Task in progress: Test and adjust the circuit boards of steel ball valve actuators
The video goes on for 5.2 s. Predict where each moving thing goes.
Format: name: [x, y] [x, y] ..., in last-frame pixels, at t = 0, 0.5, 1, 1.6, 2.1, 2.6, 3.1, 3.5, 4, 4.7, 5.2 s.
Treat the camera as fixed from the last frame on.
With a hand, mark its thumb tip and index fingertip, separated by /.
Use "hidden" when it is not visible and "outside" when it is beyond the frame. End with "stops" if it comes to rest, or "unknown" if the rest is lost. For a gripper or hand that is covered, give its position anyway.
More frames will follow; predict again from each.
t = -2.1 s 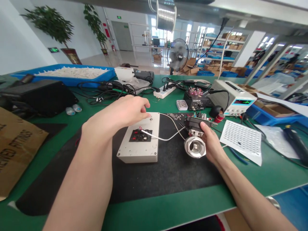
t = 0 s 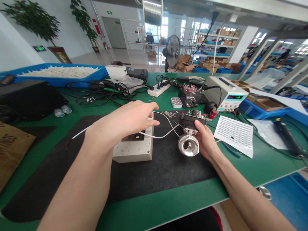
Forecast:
assembled actuator with steel ball valve: [191, 133] [190, 133] [190, 134] [190, 134] [190, 134] [191, 134] [190, 135] [190, 135] [189, 137] [184, 139] [183, 141]
left hand: [160, 122]/[155, 114] [161, 124]/[155, 117] [160, 123]/[154, 116] [161, 123]/[154, 116] [160, 123]/[154, 116] [160, 124]/[155, 117] [161, 125]/[155, 117] [161, 124]/[155, 117] [162, 125]/[158, 118] [165, 124]/[160, 118] [166, 125]/[160, 119]
right hand: [196, 121]/[191, 119] [196, 122]/[192, 118] [195, 122]/[192, 119] [195, 122]/[192, 119] [196, 122]/[192, 119] [196, 121]/[191, 119] [195, 122]/[192, 119] [195, 125]/[194, 120] [192, 128]/[195, 122] [183, 137]/[191, 123] [182, 140]/[191, 125]

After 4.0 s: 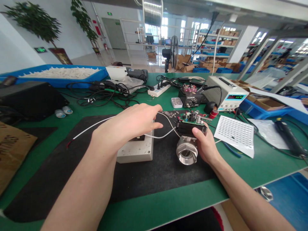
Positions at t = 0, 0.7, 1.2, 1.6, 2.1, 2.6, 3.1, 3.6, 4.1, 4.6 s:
assembled actuator with steel ball valve: [189, 137] [184, 139] [184, 141] [185, 140] [186, 140] [188, 137] [188, 137] [193, 133] [194, 145] [192, 162]
left hand: [163, 125]/[158, 118] [166, 125]/[161, 118] [166, 125]/[161, 119] [165, 126]/[160, 120] [164, 127]/[160, 119] [165, 127]/[162, 119] [168, 128]/[166, 117] [168, 128]/[166, 117] [161, 121]/[159, 111] [162, 124]/[161, 113]
right hand: [193, 128]/[196, 122] [184, 137]/[192, 123] [182, 140]/[191, 125] [186, 137]/[193, 123] [187, 136]/[193, 123] [192, 129]/[195, 121] [192, 128]/[195, 120] [200, 120]/[191, 121] [190, 150]/[212, 139] [173, 164]/[210, 157]

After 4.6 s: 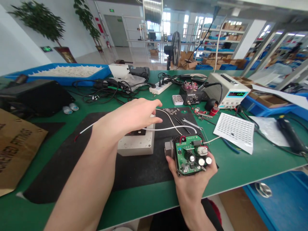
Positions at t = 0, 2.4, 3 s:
assembled actuator with steel ball valve: [189, 155] hidden outside
left hand: [161, 120]/[161, 109] outside/[226, 211] outside

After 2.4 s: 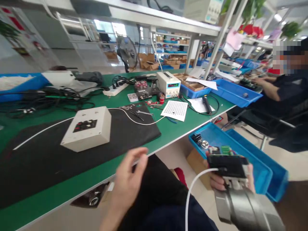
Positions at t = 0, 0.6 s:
assembled actuator with steel ball valve: [236, 189] [199, 182]
left hand: [140, 156]/[143, 149] [204, 193]/[202, 181]
right hand: [238, 165]/[214, 158] [211, 174]/[201, 164]

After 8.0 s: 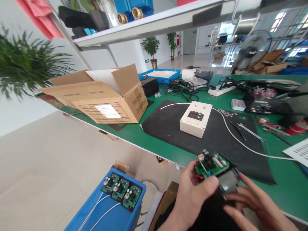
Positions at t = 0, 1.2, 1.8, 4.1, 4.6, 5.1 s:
black actuator with green circuit board and white cable: [215, 172] [218, 172] [234, 151] hidden hidden [227, 134]
steel ball valve body: hidden hidden hidden [109, 97] [97, 81] [159, 127]
left hand: [216, 180]/[208, 160] [233, 193]/[206, 160] [227, 172]/[209, 140] [120, 97]/[119, 96] [106, 79]/[99, 75] [143, 138]/[156, 124]

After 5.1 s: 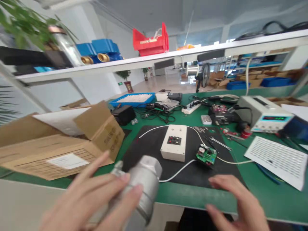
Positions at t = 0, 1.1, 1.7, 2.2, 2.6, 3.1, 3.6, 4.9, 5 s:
steel ball valve body: [137, 192] [230, 177] [229, 177] [229, 178] [237, 178] [240, 180] [237, 179] [236, 182] [236, 182]
small metal stem fitting: hidden hidden hidden [243, 137] [237, 174] [238, 174] [235, 173] [236, 179] [236, 179]
left hand: [121, 213]/[132, 198] [236, 187]/[233, 171] [237, 140]/[239, 138] [246, 138]/[240, 137] [236, 177]/[239, 175] [240, 176]/[234, 176] [236, 174]/[232, 177] [236, 184]/[238, 184] [235, 185]/[238, 183]
right hand: [217, 201]/[219, 182] [233, 195]/[232, 168] [231, 195]/[231, 169] [232, 195]/[232, 168] [231, 192]/[232, 170] [231, 190]/[232, 172] [232, 189]/[231, 171] stops

